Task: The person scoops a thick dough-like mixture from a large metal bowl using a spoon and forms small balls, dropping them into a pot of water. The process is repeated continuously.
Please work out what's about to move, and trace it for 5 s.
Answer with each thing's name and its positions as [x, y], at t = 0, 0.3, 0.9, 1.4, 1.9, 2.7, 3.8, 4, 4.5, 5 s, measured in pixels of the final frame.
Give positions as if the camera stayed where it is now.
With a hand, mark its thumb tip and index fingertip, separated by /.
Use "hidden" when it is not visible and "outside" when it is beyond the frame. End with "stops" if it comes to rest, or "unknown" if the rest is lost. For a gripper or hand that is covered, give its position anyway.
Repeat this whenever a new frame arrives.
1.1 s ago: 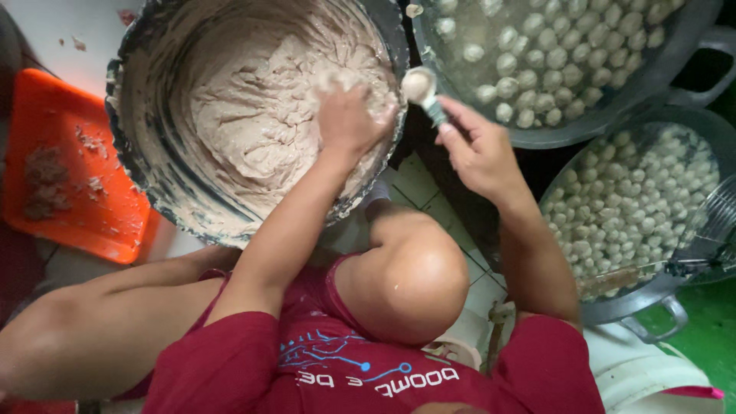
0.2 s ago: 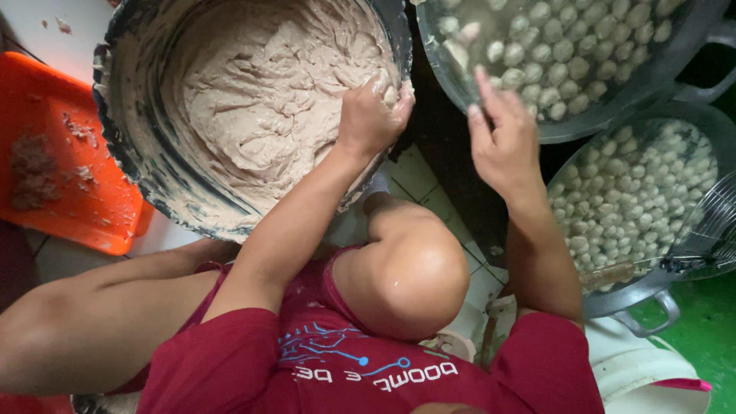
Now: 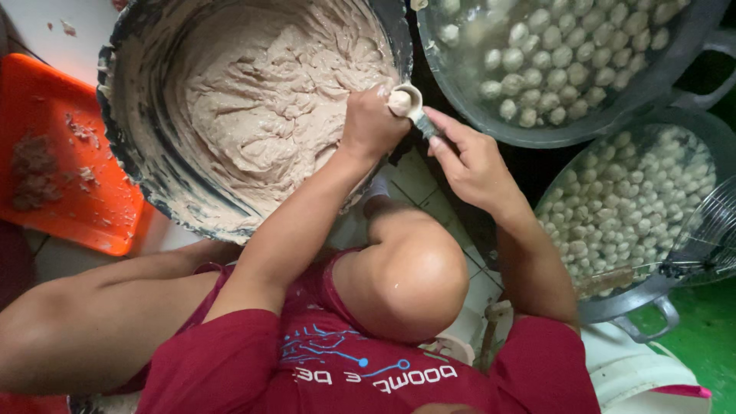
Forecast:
small round scoop spoon with gray handle: [415, 113] [446, 87] [410, 118] [425, 104] [471, 66] [421, 99] [417, 110] [408, 120] [417, 111] [484, 57]
left hand: [413, 101]/[401, 98] [396, 96]/[376, 98] [405, 104]/[396, 103] [410, 96]/[397, 93] [378, 90]/[349, 79] [402, 97]/[396, 95] [401, 100]/[390, 100] [406, 106]/[397, 104] [412, 102]/[399, 100] [300, 86]/[252, 78]
right hand: [438, 140]/[432, 107] [462, 121]/[462, 88] [431, 144]/[419, 118] [448, 131]/[442, 98] [478, 92]/[483, 63] [447, 127]/[442, 103] [443, 138]/[434, 109] [434, 144]/[421, 120] [441, 139]/[432, 112] [492, 80]/[500, 50]

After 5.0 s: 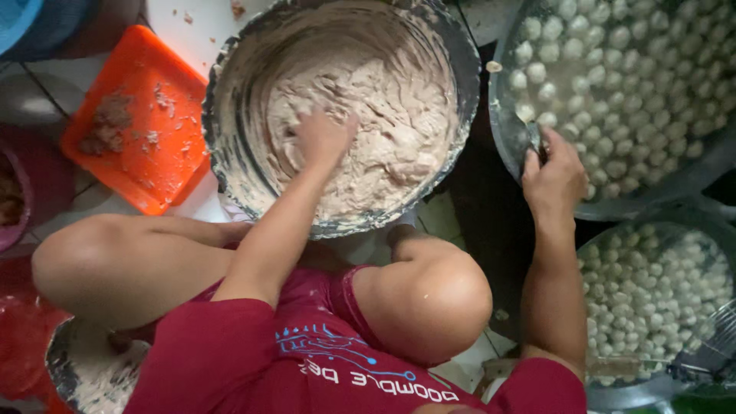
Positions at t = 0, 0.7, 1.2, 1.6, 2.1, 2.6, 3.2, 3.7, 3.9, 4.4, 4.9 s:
small round scoop spoon with gray handle: [530, 129] [466, 154] [495, 145] [485, 148] [459, 159] [481, 153] [523, 139] [452, 162] [484, 147] [457, 158] [536, 131]
left hand: [362, 112]/[321, 96] [451, 142]/[440, 139] [455, 141]/[447, 137] [443, 141]/[425, 136] [453, 148]/[442, 147] [459, 146]/[449, 142] [443, 138]/[433, 139] [451, 149]/[442, 148] [451, 142]/[442, 142] [451, 145]/[439, 135] [426, 143]/[403, 127]
right hand: [533, 150]/[546, 126] [478, 185]/[475, 164] [501, 176]/[506, 147] [492, 182]/[494, 152] [475, 190]/[471, 165] [496, 182]/[497, 154] [525, 162]/[537, 137] [468, 188]/[463, 164] [495, 178]/[495, 153] [473, 185]/[465, 162] [537, 157]/[552, 139]

